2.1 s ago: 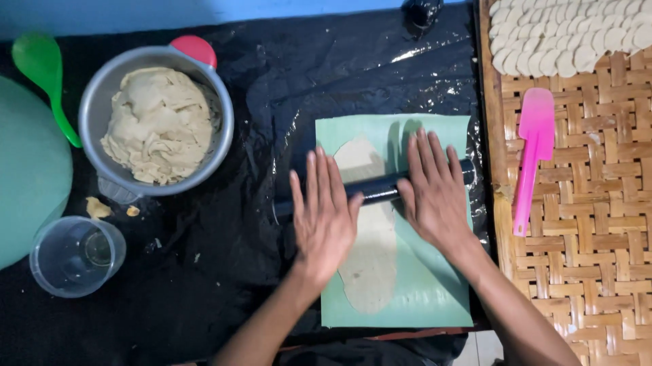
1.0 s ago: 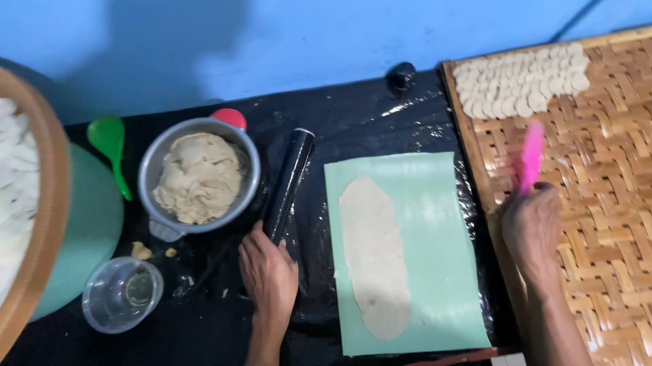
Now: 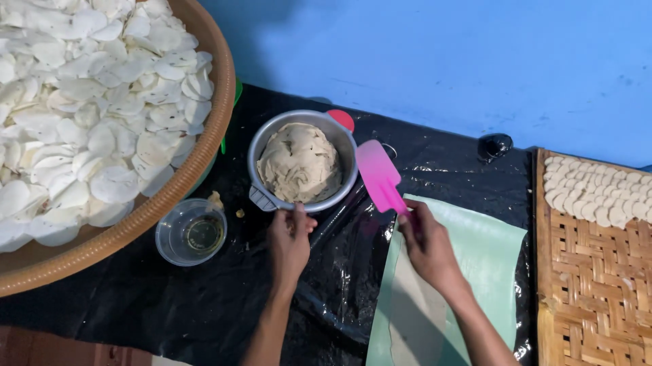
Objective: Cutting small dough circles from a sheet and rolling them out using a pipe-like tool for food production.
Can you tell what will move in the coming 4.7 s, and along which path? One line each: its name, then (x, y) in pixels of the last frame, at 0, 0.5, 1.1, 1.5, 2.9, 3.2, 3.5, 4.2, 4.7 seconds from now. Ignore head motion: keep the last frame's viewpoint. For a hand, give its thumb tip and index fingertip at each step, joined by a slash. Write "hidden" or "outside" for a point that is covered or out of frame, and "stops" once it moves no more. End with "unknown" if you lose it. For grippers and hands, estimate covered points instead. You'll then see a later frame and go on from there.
pink spatula: (398, 206) (289, 184) (253, 162) (266, 146) (298, 171) (295, 167) (319, 195) (400, 272) (408, 315)
light green plastic mat: (448, 297) (448, 297) (448, 297) (448, 297) (448, 297) (448, 297) (448, 297) (455, 245) (471, 238)
small lump of dough: hidden hidden hidden hidden (337, 140) (347, 142) (370, 165) (453, 239) (454, 307)
left hand: (302, 207)/(306, 215) (298, 187)/(296, 185) (274, 147)/(266, 144) (295, 129)/(287, 126) (322, 151)/(305, 150) (315, 156)/(305, 152) (335, 190)/(324, 194) (407, 274)/(410, 257) (388, 328)/(426, 302)
right hand: (402, 218)/(404, 206) (337, 212)/(342, 196) (332, 175)/(353, 151) (332, 174)/(351, 152) (335, 176)/(354, 158) (336, 176)/(355, 156) (360, 274)/(379, 272) (430, 345)/(424, 327) (468, 350)/(471, 338)

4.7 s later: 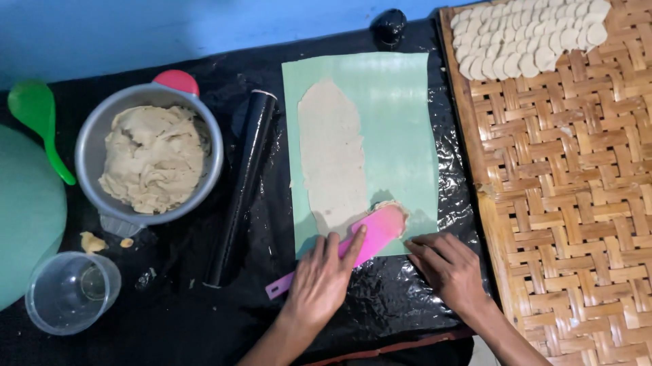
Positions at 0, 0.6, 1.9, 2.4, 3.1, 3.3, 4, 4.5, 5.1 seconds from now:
pink spatula: (344, 247) (309, 259) (340, 219) (337, 225) (339, 242) (344, 247) (334, 249) (155, 183) (144, 168)
small lump of dough: (390, 218) (386, 220) (388, 231) (388, 232) (385, 220) (386, 221) (388, 225) (372, 217) (372, 217)
left hand: (333, 264)/(359, 226) (309, 273)/(336, 226) (333, 222)/(364, 210) (326, 234)/(361, 209) (332, 253)/(372, 224) (359, 266)/(378, 229) (333, 254)/(368, 229) (185, 176)/(136, 148) (258, 214)/(238, 206)
right hand: (412, 254)/(411, 242) (412, 250)/(409, 239) (409, 255)/(408, 243) (409, 254)/(410, 243) (414, 254)/(417, 244) (414, 255)/(418, 246) (417, 255)/(419, 246) outside/(352, 309) (454, 248)/(464, 176)

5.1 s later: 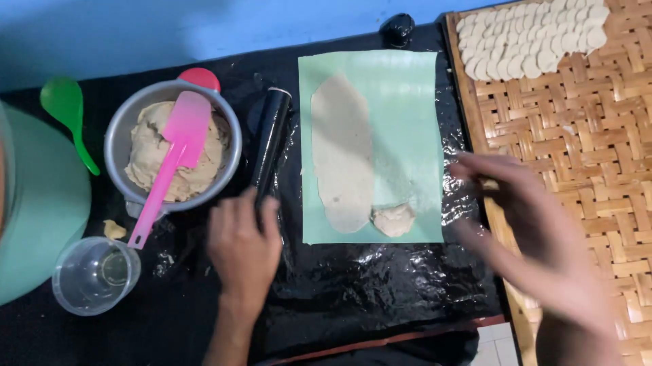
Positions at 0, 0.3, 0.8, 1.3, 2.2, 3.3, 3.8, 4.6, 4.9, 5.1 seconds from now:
black pipe rolling pin: (260, 177) (252, 169) (309, 165) (356, 208) (356, 176) (360, 188) (360, 206) (357, 204) (358, 219) (362, 229)
light green plastic mat: (371, 146) (371, 146) (350, 144) (341, 133) stops
left hand: (271, 200)/(253, 191) (272, 210)/(242, 196) (291, 231)/(265, 203) (324, 227)/(334, 194) (348, 194)/(341, 159) (360, 153)/(340, 113) (353, 223)/(343, 189) (354, 189)/(333, 147) (353, 233)/(336, 196) (335, 239)/(348, 212)
right hand: (453, 224)/(465, 161) (434, 180)/(457, 145) (417, 182)/(429, 143) (401, 203)/(402, 172) (407, 119)/(409, 105) (401, 142)/(415, 110) (409, 191)/(418, 166) (396, 175)/(405, 141) (398, 219)/(416, 180) (401, 241)/(418, 203)

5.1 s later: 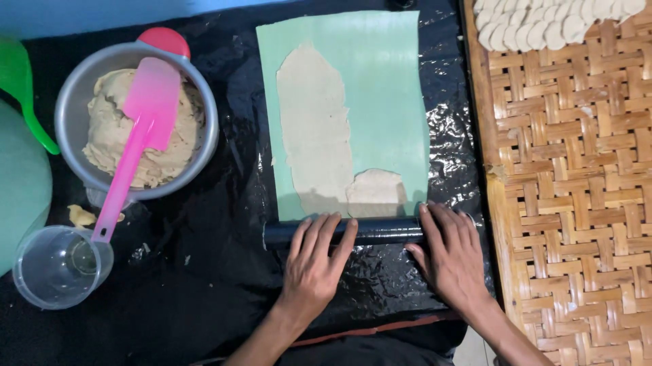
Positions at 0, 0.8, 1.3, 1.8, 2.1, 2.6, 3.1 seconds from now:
black pipe rolling pin: (365, 232) (365, 191) (361, 214) (364, 186) (361, 166) (359, 140) (366, 195)
left hand: (336, 246)/(350, 218) (361, 157)/(338, 113) (359, 236)/(339, 189) (354, 185)/(329, 147) (354, 132)/(327, 87) (361, 138)/(345, 116) (355, 211)/(345, 181)
right hand: (407, 244)/(427, 203) (412, 147)/(430, 107) (406, 199)/(430, 156) (407, 171)/(421, 133) (399, 118)/(413, 80) (430, 32)/(437, 18) (417, 182)/(424, 167)

